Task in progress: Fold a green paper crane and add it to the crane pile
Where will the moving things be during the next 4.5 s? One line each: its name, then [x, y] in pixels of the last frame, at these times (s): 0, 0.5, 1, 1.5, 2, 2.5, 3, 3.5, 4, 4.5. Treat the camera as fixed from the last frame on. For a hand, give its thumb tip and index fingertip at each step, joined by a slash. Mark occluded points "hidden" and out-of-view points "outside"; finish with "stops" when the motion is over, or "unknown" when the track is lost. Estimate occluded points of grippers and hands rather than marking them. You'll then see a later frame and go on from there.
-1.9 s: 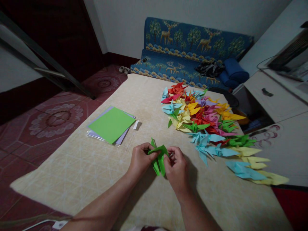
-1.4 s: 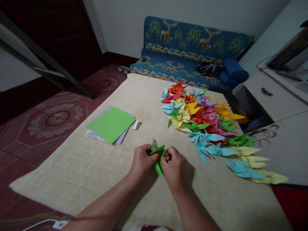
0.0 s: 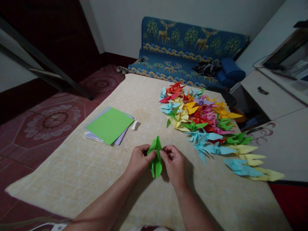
folded green origami paper: [156, 157] [158, 158] [159, 161] [161, 164] [161, 164] [161, 166] [163, 167] [158, 155] [161, 155] [157, 157]
left hand: [158, 151]/[155, 156] [160, 152]/[156, 157] [163, 155]/[156, 162] [165, 159]/[161, 164] [164, 158]/[158, 165] [165, 161]/[157, 167] [167, 163]/[160, 170] [161, 150]/[160, 151] [163, 155]/[163, 155] [162, 155]/[161, 153]
right hand: [162, 151]/[163, 152] [162, 151]/[162, 151] [163, 151]/[163, 155] [165, 152]/[164, 153] [162, 154]/[164, 150] [166, 151]/[165, 153] [170, 147]/[169, 151] [167, 149]/[166, 150] [167, 149]/[166, 151] [164, 151]/[161, 152]

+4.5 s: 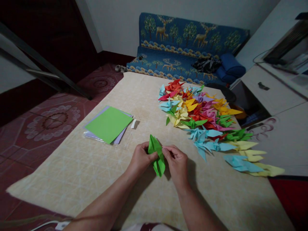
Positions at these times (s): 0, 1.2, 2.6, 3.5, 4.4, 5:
folded green origami paper: [157, 155] [156, 156] [155, 156] [155, 155] [157, 159] [153, 146]
left hand: [162, 153]/[160, 151] [163, 152]/[159, 154] [158, 152]/[156, 153] [162, 154]/[160, 152] [165, 156]/[160, 157] [158, 147]/[155, 147]
right hand: [163, 148]/[161, 150] [163, 150]/[162, 150] [161, 155]/[160, 150] [163, 153]/[162, 150] [169, 145]/[166, 152] [157, 152]/[160, 159]

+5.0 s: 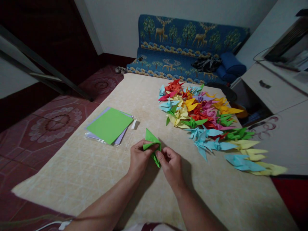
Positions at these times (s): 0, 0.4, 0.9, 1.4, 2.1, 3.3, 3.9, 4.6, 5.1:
folded green origami paper: [153, 146] [152, 145] [148, 140] [152, 140] [157, 148] [161, 163] [162, 167] [162, 173] [161, 160]
left hand: [158, 147]/[155, 147] [157, 144]/[154, 145] [152, 141]/[148, 144] [154, 141]/[153, 142] [161, 147]/[160, 147] [161, 148]/[160, 148] [160, 148]/[160, 152] [163, 154]/[158, 162] [156, 146]/[152, 138]
right hand: [157, 152]/[160, 159] [157, 152]/[161, 158] [153, 150]/[154, 151] [159, 146]/[159, 149] [162, 148]/[162, 150] [162, 150]/[164, 151] [161, 149]/[163, 150] [161, 153]/[164, 154] [161, 151]/[163, 148]

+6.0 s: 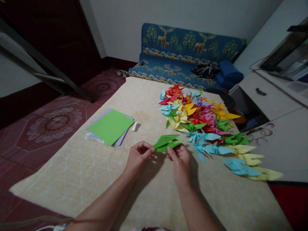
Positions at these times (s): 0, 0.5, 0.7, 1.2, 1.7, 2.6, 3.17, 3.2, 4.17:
folded green origami paper: [166, 144] [168, 146] [174, 151] [165, 158] [159, 158] [158, 161] [157, 164] [157, 164] [160, 162]
left hand: [158, 149]/[153, 150] [164, 158]/[161, 152] [166, 162]/[164, 159] [164, 157]/[162, 152] [159, 149]/[156, 153] [161, 151]/[158, 153] [164, 154]/[161, 155] [164, 155]/[161, 156] [159, 161]/[159, 153]
right hand: [169, 146]/[172, 143] [169, 147]/[168, 142] [168, 149]/[170, 144] [158, 157]/[157, 155] [159, 155]/[161, 152] [164, 152]/[164, 156] [164, 152]/[167, 155] [164, 152]/[167, 154] unknown

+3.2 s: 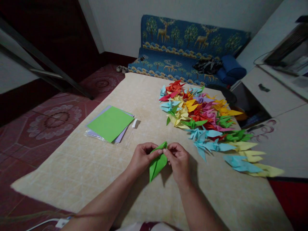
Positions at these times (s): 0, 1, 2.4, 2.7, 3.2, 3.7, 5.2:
left hand: [164, 152]/[161, 153] [160, 158]/[160, 150] [160, 167]/[164, 164] [157, 175]/[163, 168] [160, 179]/[162, 172] [162, 168]/[162, 166] [162, 179]/[166, 150]

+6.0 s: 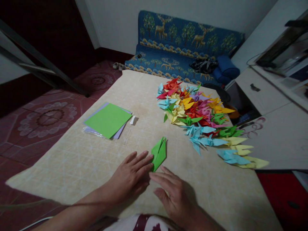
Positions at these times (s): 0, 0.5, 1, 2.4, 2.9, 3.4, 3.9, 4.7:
left hand: [146, 180]/[155, 166] [150, 181]/[155, 184] [147, 184]/[158, 177] [148, 185]/[159, 180] [145, 184]/[155, 183] [142, 169]/[148, 170] [127, 163]/[132, 160] [158, 189]/[159, 162]
right hand: [153, 193]/[148, 175] [133, 166]/[142, 139] [139, 141]/[147, 120] [141, 147]/[144, 128] [150, 129]/[149, 120] [166, 153]/[162, 147] [176, 159]/[166, 156] [145, 162]/[153, 137]

